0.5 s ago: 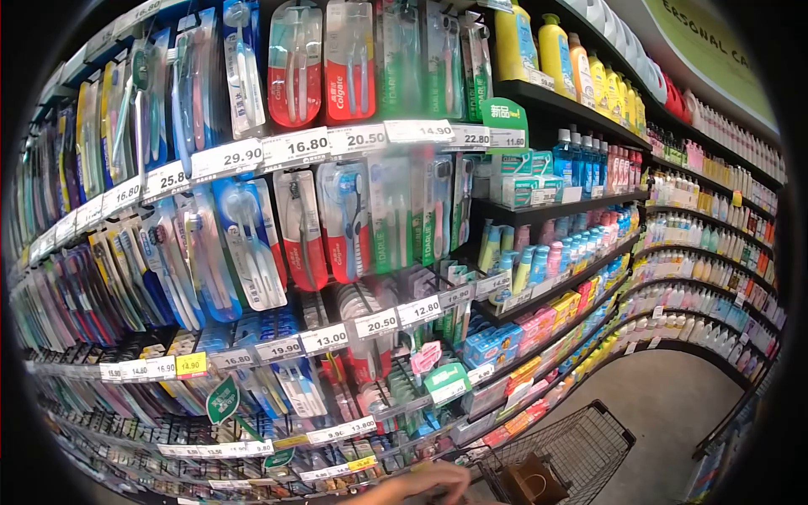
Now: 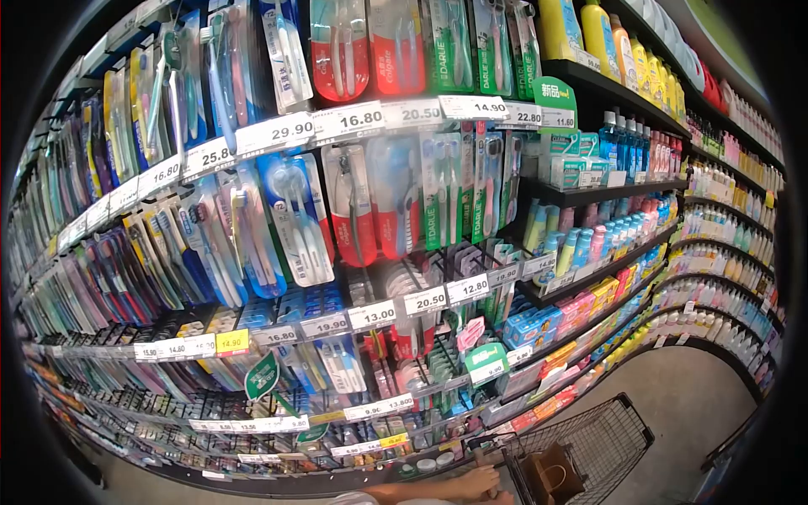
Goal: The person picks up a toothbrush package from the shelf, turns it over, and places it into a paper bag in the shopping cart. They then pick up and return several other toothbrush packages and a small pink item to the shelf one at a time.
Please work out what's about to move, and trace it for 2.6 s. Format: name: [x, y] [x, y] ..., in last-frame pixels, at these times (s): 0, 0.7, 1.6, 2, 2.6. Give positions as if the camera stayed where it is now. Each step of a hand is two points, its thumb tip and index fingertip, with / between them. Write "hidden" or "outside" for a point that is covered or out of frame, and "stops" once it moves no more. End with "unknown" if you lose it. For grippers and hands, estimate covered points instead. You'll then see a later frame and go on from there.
left hand: [483, 488]/[494, 481] outside outside/[434, 502] [473, 503]/[475, 498] [488, 489]/[490, 482]
right hand: [485, 489]/[490, 492] outside outside [522, 452]/[523, 452] [511, 217]/[530, 196]

